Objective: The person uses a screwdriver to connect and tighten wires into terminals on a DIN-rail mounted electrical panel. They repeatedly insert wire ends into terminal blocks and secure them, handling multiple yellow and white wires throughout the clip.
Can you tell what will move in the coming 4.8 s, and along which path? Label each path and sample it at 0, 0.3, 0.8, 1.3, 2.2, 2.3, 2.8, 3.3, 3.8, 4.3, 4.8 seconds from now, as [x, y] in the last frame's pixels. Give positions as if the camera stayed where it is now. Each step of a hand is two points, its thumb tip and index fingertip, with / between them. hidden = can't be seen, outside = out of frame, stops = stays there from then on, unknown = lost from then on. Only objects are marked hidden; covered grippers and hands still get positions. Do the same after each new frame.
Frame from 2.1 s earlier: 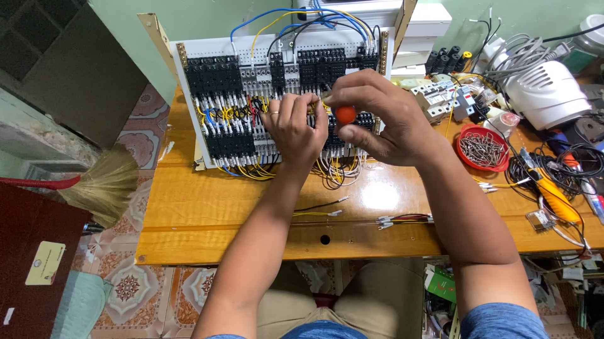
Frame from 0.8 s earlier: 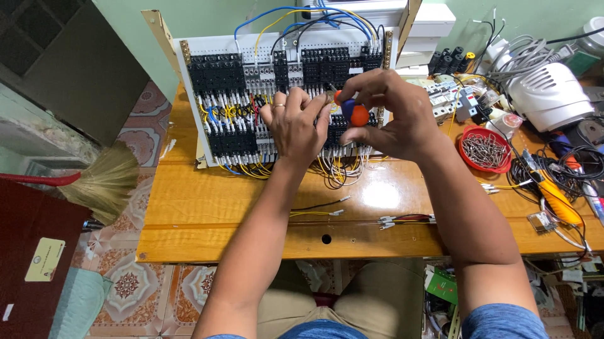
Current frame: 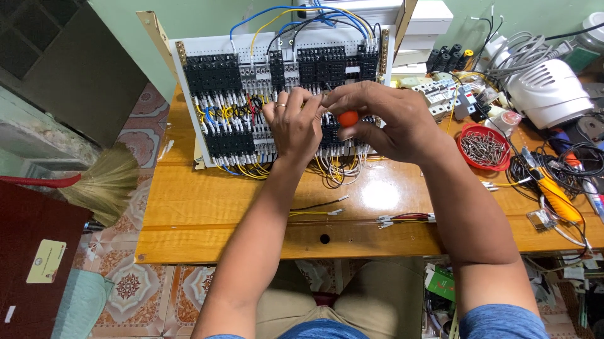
orange and blue screwdriver: [343, 113] [344, 108] [343, 106] [340, 113] [341, 106] [344, 100] [339, 117] [340, 117] [335, 114] [332, 118] [337, 116]
left hand: [324, 103]/[318, 103] [326, 103]/[319, 104] [327, 102]/[320, 103] [327, 103]/[320, 103] [328, 105]/[320, 105] [326, 103]/[320, 106] [334, 107]/[322, 111] [332, 114]/[324, 113] [335, 118]/[322, 117] stops
right hand: [336, 129]/[334, 110] [337, 131]/[343, 105] [341, 127]/[343, 101] [322, 126]/[328, 116] [336, 116]/[335, 120] [333, 113]/[330, 110] [319, 141]/[319, 115] [332, 145]/[325, 108] [331, 135]/[323, 109] [334, 124]/[321, 112] [336, 124]/[322, 110]

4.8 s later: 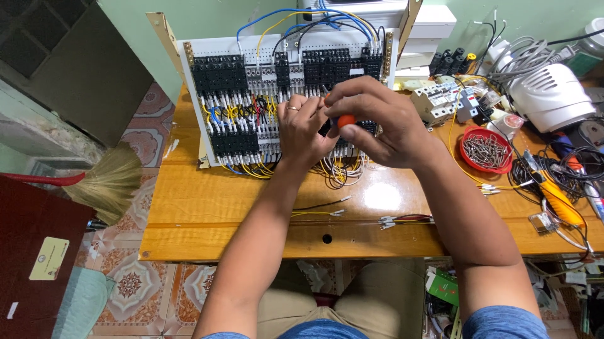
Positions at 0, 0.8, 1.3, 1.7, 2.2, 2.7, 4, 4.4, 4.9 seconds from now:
orange and blue screwdriver: [343, 116] [340, 115] [347, 106] [346, 107] hidden hidden [341, 103] hidden hidden
left hand: [339, 119]/[327, 120] [316, 106]/[319, 102] [339, 111]/[326, 107] [341, 113]/[324, 111] [328, 106]/[320, 114] [325, 112]/[322, 110] [331, 111]/[324, 112] [333, 110]/[323, 121] [340, 113]/[325, 109]
right hand: [341, 124]/[328, 110] [332, 132]/[331, 117] [345, 122]/[343, 106] [341, 120]/[339, 104] [323, 123]/[331, 120] [332, 119]/[327, 114] [337, 113]/[337, 109] [337, 113]/[334, 105] [336, 118]/[335, 111]

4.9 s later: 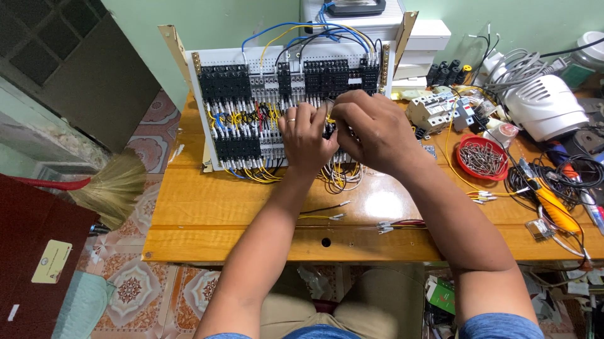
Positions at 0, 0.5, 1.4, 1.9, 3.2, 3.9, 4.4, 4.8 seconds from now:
left hand: [339, 118]/[325, 114] [332, 122]/[323, 108] [326, 128]/[323, 114] [325, 127]/[324, 107] [333, 122]/[325, 109] stops
right hand: [335, 122]/[334, 115] [337, 119]/[337, 114] [337, 122]/[334, 117] [336, 123]/[334, 118] [334, 131]/[330, 122] [330, 135]/[331, 122] [335, 131]/[338, 119] [330, 129]/[337, 122]

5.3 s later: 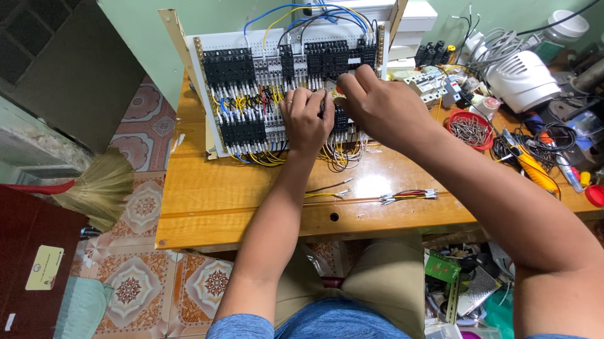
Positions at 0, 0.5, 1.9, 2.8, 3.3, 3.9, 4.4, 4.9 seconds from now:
orange and blue screwdriver: [342, 90] [346, 88] hidden [355, 85] [351, 89] stops
left hand: [328, 94]/[325, 95] [326, 95]/[323, 95] [323, 99]/[322, 95] [326, 95]/[323, 94] [326, 95]/[324, 92] [345, 117]/[322, 85] [350, 129]/[321, 83] [348, 126]/[321, 82]
right hand: [346, 96]/[352, 91] [339, 88]/[359, 87] [335, 99]/[340, 91] [343, 83]/[357, 82] [338, 89]/[352, 85] stops

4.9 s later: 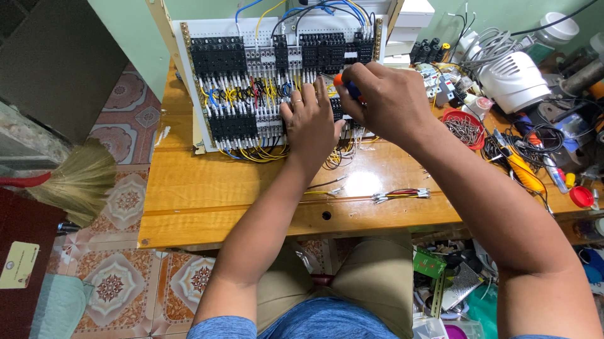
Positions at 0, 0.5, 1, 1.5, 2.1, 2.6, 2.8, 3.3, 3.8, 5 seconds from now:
orange and blue screwdriver: [349, 86] [345, 86] [333, 80] [330, 79] [325, 76] hidden hidden hidden hidden [337, 83]
left hand: [346, 123]/[320, 77] [343, 122]/[319, 79] [333, 134]/[313, 101] [329, 113]/[326, 107] [333, 120]/[322, 118] [342, 126]/[321, 124] [343, 131]/[320, 78] [343, 128]/[320, 122] [343, 126]/[321, 102] [344, 131]/[321, 97]
right hand: [336, 85]/[352, 84] [342, 86]/[349, 77] [335, 92]/[328, 89] [319, 88]/[324, 81] [304, 99]/[316, 79] [332, 84]/[332, 68] [333, 78]/[342, 66] [326, 85]/[335, 74] [333, 81]/[338, 69] [327, 84]/[337, 75]

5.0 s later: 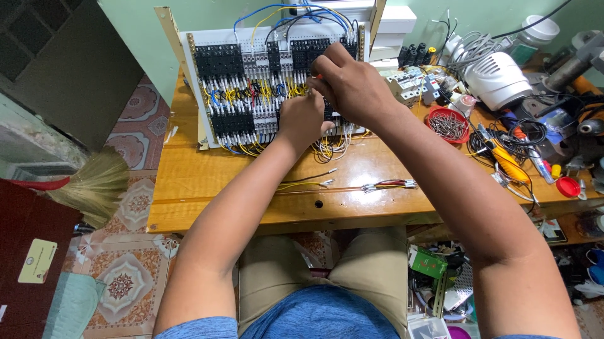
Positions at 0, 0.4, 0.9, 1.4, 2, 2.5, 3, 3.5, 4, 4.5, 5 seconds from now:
left hand: [335, 127]/[313, 96] [338, 129]/[313, 96] [339, 129]/[314, 82] [339, 130]/[314, 102] [338, 130]/[313, 112] [335, 129]/[310, 125] [337, 128]/[317, 106] [335, 129]/[310, 89] [335, 129]/[311, 82] [334, 129]/[311, 126] [333, 128]/[316, 129]
right hand: [310, 79]/[319, 71] [311, 79]/[320, 72] [317, 93]/[320, 72] [315, 85]/[322, 73] [314, 88]/[322, 74] [313, 82]/[321, 73] [313, 91]/[318, 77] [315, 80]/[323, 74] stops

